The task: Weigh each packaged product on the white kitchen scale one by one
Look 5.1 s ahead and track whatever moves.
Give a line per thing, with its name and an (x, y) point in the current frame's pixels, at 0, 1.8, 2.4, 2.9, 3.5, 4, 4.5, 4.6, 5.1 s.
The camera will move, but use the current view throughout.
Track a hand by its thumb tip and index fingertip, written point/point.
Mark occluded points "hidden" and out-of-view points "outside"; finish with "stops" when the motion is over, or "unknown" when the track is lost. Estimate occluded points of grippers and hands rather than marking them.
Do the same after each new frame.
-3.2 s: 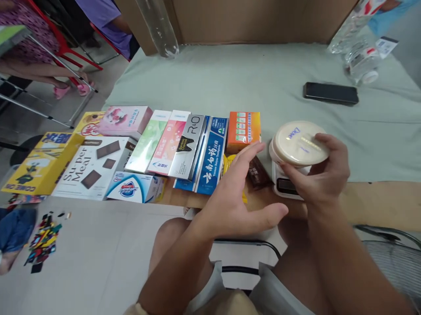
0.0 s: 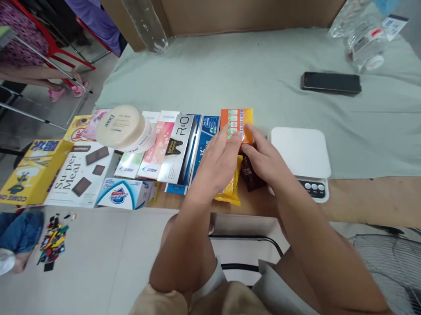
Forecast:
orange box: (237, 125) (387, 115) outside outside outside stops
yellow snack packet: (230, 187) (230, 187) (230, 187) (230, 187) (230, 187) (230, 187) (230, 187) (230, 187) (225, 168)
left hand: (237, 129)/(239, 129) (406, 135)/(371, 107) outside outside outside unknown
right hand: (240, 147)/(240, 124) outside/(417, 119) outside outside outside outside (307, 159)/(329, 191) (275, 162)/(298, 192) (221, 205)/(210, 187)

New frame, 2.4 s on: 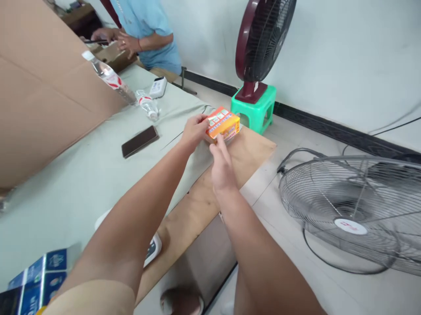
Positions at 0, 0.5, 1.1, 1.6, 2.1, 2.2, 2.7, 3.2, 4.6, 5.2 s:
yellow snack packet: outside outside outside outside outside outside outside outside (148, 210) (116, 245)
left hand: (210, 121)/(213, 121) (213, 112)/(214, 118) (194, 106)/(192, 112) unknown
right hand: (210, 142)/(217, 132) (208, 137)/(216, 129) (230, 136)/(232, 161) (143, 220)/(170, 232) outside outside outside outside (162, 218)/(150, 207) (101, 302)/(75, 305)

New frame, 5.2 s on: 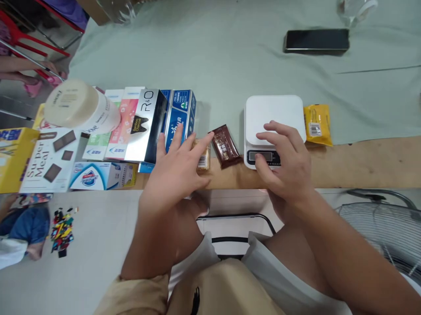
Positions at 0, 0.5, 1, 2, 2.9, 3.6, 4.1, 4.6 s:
yellow snack packet: (318, 124) (318, 124) (318, 124) (318, 124) (318, 124) (314, 119) (313, 116) (310, 119)
clear-wrapped pastry: (203, 157) (213, 151) (287, 121) (275, 122) (262, 121) (293, 109) (291, 119) (291, 119)
dark brown snack packet: (226, 146) (226, 146) (226, 146) (226, 146) (226, 146) (226, 146) (215, 139) (214, 142)
white kitchen scale: (274, 128) (274, 128) (274, 128) (270, 131) (249, 126) stops
left hand: (205, 175)/(209, 135) (211, 163)/(217, 126) (254, 165)/(261, 117) (248, 159)/(247, 133) (256, 160)/(262, 135) (269, 165)/(280, 140) (221, 148)/(216, 129) (218, 159)/(214, 142)
right hand: (258, 155)/(253, 139) (258, 157)/(253, 143) (283, 131)/(308, 112) (283, 149)/(292, 141) (265, 159)/(258, 131) (293, 116)/(292, 105) (314, 125)/(312, 111) (317, 127)/(312, 114)

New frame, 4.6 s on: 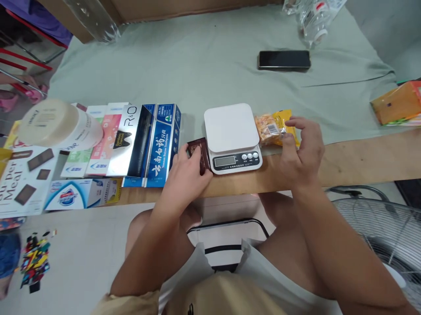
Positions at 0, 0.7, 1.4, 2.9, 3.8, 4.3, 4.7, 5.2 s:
cream Dove jar: (59, 126) (59, 126) (59, 126) (59, 126) (12, 142) (92, 113) (235, 121) (241, 111)
dark brown snack packet: (199, 152) (183, 127) (230, 134) (280, 155) (285, 152) stops
left hand: (205, 169)/(201, 152) (191, 144)/(188, 127) (225, 164)/(225, 138) (205, 156)/(214, 153) (44, 156)/(16, 142) unknown
right hand: (288, 136)/(283, 125) (258, 152)/(252, 145) (226, 161)/(220, 143) (291, 157)/(281, 155) (95, 159)/(66, 127) (126, 155)/(92, 105) (230, 143)/(233, 112) (283, 127)/(276, 107)

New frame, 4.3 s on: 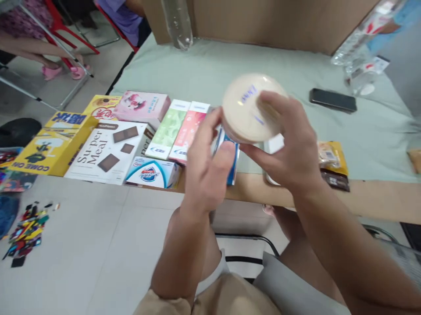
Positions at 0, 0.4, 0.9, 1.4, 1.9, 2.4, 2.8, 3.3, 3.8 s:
cream Dove jar: (254, 108) (328, 139) (323, 133) (331, 125) outside outside outside outside outside
right hand: (239, 145)/(249, 103) (296, 156)/(310, 131) (361, 153)/(363, 136) outside outside outside outside outside (339, 179)/(355, 206)

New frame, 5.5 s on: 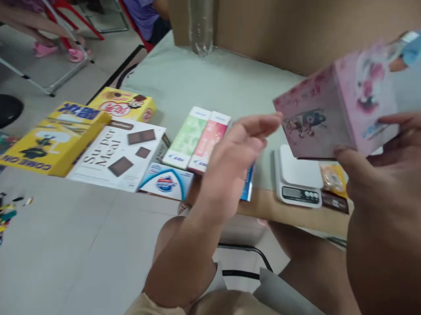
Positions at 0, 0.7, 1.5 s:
pink floral box: hidden (345, 157) outside
left hand: (253, 129)/(270, 127) (335, 163)/(317, 152) outside

